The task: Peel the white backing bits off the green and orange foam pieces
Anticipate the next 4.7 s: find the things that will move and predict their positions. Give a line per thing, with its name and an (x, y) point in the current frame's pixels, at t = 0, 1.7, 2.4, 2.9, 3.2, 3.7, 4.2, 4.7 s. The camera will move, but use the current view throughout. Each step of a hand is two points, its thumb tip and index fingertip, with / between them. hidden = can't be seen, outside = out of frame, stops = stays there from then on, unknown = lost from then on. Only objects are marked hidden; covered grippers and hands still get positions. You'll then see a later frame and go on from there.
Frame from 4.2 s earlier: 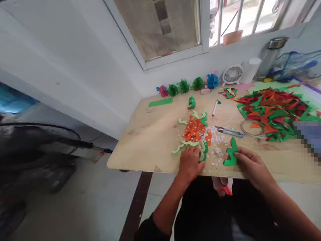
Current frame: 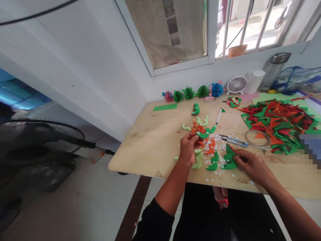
green curved foam piece stack: (229, 159) (232, 156) (231, 158) (229, 165) (229, 171) (230, 175) (234, 183) (228, 177)
green curved foam piece: (206, 133) (210, 167) (223, 164) (220, 169) hidden hidden hidden hidden
left hand: (198, 136)/(198, 137) (212, 170)/(205, 166) (220, 162)/(221, 160) (222, 165)/(220, 165) (227, 170)/(224, 172) (228, 174)/(225, 176) (230, 185)/(228, 188) (226, 177)/(225, 180)
right hand: (232, 158)/(231, 160) (234, 155)/(237, 157) (232, 155)/(233, 158) (230, 162)/(232, 167) (229, 171)/(230, 173) (230, 176)/(229, 177) (230, 172)/(230, 174) (227, 176)/(225, 175)

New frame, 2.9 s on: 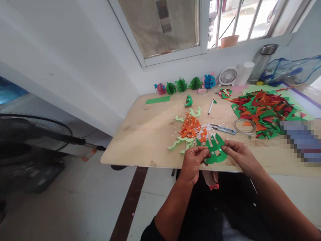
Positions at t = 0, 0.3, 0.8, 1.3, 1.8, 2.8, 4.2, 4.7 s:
green curved foam piece stack: (218, 150) (218, 155) (219, 158) (222, 165) (217, 160) (214, 153) (213, 151) (214, 154)
left hand: (211, 150)/(210, 150) (216, 153)/(214, 156) (217, 157)/(214, 159) (217, 165)/(215, 168) (214, 159)/(213, 163) (211, 153)/(210, 154) (210, 150)/(209, 150) (211, 154)/(210, 151)
right hand: (219, 147)/(221, 152) (218, 155)/(219, 157) (219, 159)/(218, 160) (219, 156)/(219, 158) (216, 159)/(214, 159) (213, 156)/(214, 158) (216, 151)/(211, 154) (213, 153)/(214, 158)

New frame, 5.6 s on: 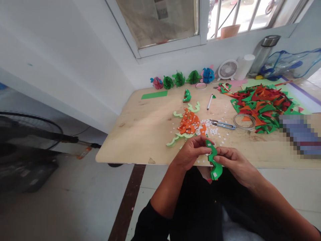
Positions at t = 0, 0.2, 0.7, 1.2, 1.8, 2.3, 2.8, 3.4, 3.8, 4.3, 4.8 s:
green curved foam piece stack: (214, 161) (213, 161) (214, 160) (212, 159) (212, 158) (213, 159) (213, 155) (209, 151) (207, 149) (206, 142) (206, 142)
left hand: (214, 152)/(213, 146) (213, 151)/(213, 146) (220, 153)/(214, 144) (212, 146)/(210, 138) (210, 144)/(211, 141) (209, 143)/(212, 142) (206, 142)/(206, 136) (207, 150)/(206, 150) (205, 147)/(204, 147) stops
right hand: (213, 158)/(212, 162) (211, 157)/(213, 163) (211, 155)/(213, 162) (210, 157)/(214, 162) (210, 156)/(212, 161) (211, 157)/(213, 162) (212, 154)/(214, 160) (210, 151)/(209, 154) (211, 149)/(210, 149) (208, 146)/(208, 150) (208, 147)/(208, 150)

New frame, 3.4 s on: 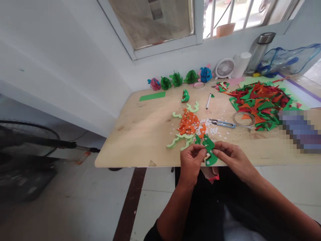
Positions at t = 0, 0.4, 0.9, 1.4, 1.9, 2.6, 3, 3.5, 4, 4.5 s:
green curved foam piece stack: (210, 151) (208, 149) (206, 142) (206, 142) (205, 143) (208, 145) (208, 147) stops

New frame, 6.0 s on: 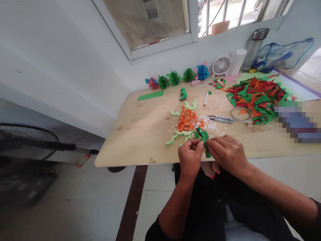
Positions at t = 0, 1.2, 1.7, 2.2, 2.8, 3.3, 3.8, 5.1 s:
green curved foam piece stack: (205, 141) (199, 137) (200, 136) (199, 137) (201, 138) (204, 139) (203, 140) (217, 164)
left hand: (202, 143)/(203, 142) (199, 140)/(199, 140) (199, 137)/(198, 138) (200, 138)/(198, 138) (198, 137)/(197, 138) (202, 138)/(201, 139) (202, 142)/(202, 142) (217, 154)/(213, 151)
right hand: (207, 144)/(207, 147) (203, 140)/(203, 144) (205, 138)/(203, 142) (205, 137)/(204, 142) (221, 132)/(219, 134) (210, 139)/(209, 141) (207, 145)/(208, 147) (216, 155)/(215, 154)

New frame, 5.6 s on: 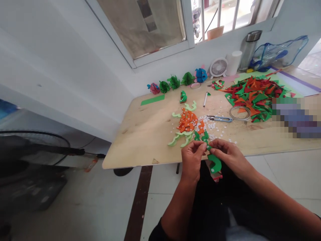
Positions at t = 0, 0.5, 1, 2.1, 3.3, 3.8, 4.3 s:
green curved foam piece stack: (214, 160) (212, 153) (214, 156) (215, 157) (216, 157) (215, 155) (207, 143)
right hand: (209, 149)/(210, 153) (207, 142)/(208, 145) (209, 144)/(208, 147) (207, 146)/(209, 150) (208, 144)/(209, 148) (208, 144)/(208, 146) (207, 141)/(208, 147)

